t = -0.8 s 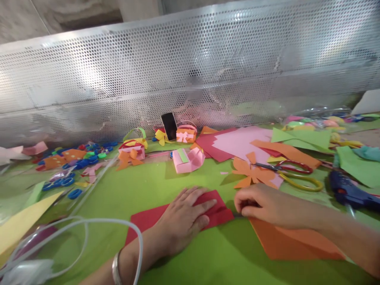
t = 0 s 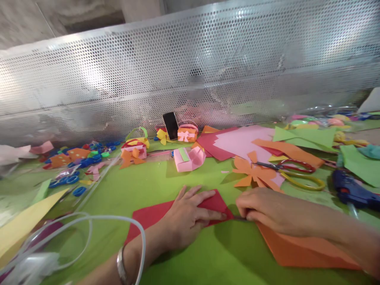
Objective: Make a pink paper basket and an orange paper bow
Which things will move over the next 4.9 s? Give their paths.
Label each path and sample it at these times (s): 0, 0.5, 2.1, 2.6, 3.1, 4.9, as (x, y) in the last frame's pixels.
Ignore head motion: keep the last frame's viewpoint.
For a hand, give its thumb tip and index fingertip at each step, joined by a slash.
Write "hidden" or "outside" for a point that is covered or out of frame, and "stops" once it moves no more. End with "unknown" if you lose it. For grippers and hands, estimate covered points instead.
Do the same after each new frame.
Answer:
slim craft knife: (241, 219) (239, 221) hidden (229, 229) (232, 232) (228, 239)
left hand: (206, 219)/(226, 218) (206, 220)/(226, 217) (209, 220)/(226, 214) (208, 220)/(225, 214) (213, 219)/(226, 215) (190, 229)/(201, 203)

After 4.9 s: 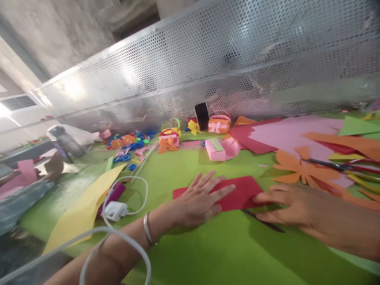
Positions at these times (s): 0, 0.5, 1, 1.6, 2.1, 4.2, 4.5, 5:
red paper sheet: (218, 195) (226, 190) (227, 191) (225, 192) (240, 190) (240, 196) stops
slim craft knife: (263, 221) (263, 221) (259, 218) (255, 215) hidden (233, 224) (226, 224) (193, 227)
left hand: (223, 207)/(235, 187) (229, 202)/(246, 193) (228, 203)/(246, 199) (230, 204)/(246, 199) (244, 205)/(259, 198) (210, 216)/(221, 210) (205, 222)/(217, 212) (205, 217)/(214, 212)

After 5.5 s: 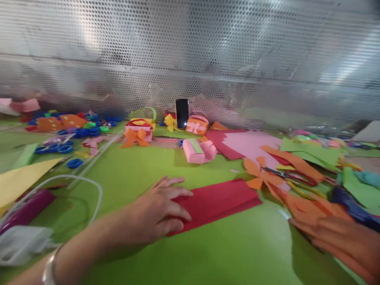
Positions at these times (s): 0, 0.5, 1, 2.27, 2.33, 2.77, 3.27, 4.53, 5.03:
red paper sheet: (211, 203) (213, 203) (210, 207) (204, 192) (190, 187) (180, 186) (175, 176) (172, 181) (172, 181)
narrow red paper strip: hidden (227, 211) (219, 204) (240, 184) (240, 184) (238, 190) (232, 181) (184, 173) (175, 169)
left hand: (180, 228)/(191, 226) (181, 214)/(206, 208) (185, 201)/(191, 188) (193, 223)/(201, 210) (182, 207)/(187, 200) (176, 206)/(183, 200) (175, 184)/(180, 185) (217, 179)/(207, 184) (207, 181)/(211, 182)
right hand: (321, 235)/(292, 228) (255, 206)/(235, 199) (248, 203)/(240, 210) (253, 187)/(246, 194) (251, 189)/(244, 196) (250, 193)/(244, 200) (250, 202)/(248, 204) unknown

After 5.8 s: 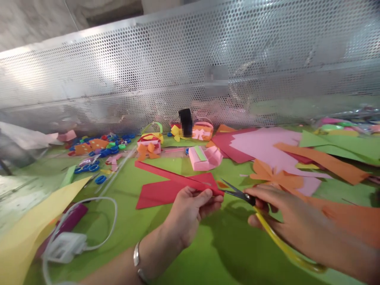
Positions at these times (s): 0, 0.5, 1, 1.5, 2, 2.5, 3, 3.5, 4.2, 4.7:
narrow red paper strip: (180, 179) (183, 180) (184, 180) (184, 178) (183, 180) (188, 180) (192, 183) (194, 182) (198, 183) (198, 183)
scissors with red and yellow handles: (264, 214) (253, 217) (253, 219) (251, 219) (251, 218) (251, 218) stops
left hand: (213, 189)/(214, 192) (224, 191)/(219, 196) (227, 193)/(221, 197) (227, 193)/(220, 197) (227, 194)/(222, 196) (223, 190)/(220, 196) (228, 195)/(227, 199) (229, 197)/(225, 199) (221, 188)/(215, 193) (221, 188)/(217, 196)
right hand: (249, 212)/(242, 199) (248, 224)/(234, 206) (245, 227)/(234, 214) (245, 226)/(231, 207) (247, 224)/(234, 206) (250, 225)/(237, 208) (245, 226)/(236, 211) (248, 225)/(238, 209) stops

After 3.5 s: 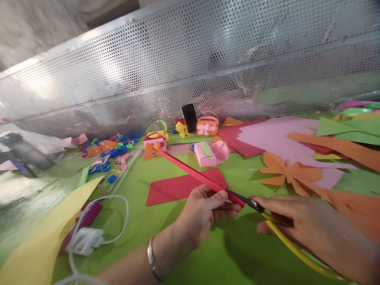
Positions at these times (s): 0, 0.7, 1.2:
left hand: (237, 192)/(234, 194) (229, 183)/(222, 188) (229, 183)/(225, 191)

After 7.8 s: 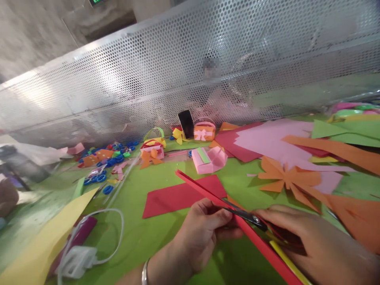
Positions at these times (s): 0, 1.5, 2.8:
narrow red paper strip: (236, 221) (234, 218) (232, 211)
left hand: (244, 211)/(239, 209) (245, 213)/(243, 214) (232, 204)/(228, 208)
right hand: (267, 235)/(248, 220) (278, 238)/(250, 231) (280, 228)/(256, 225)

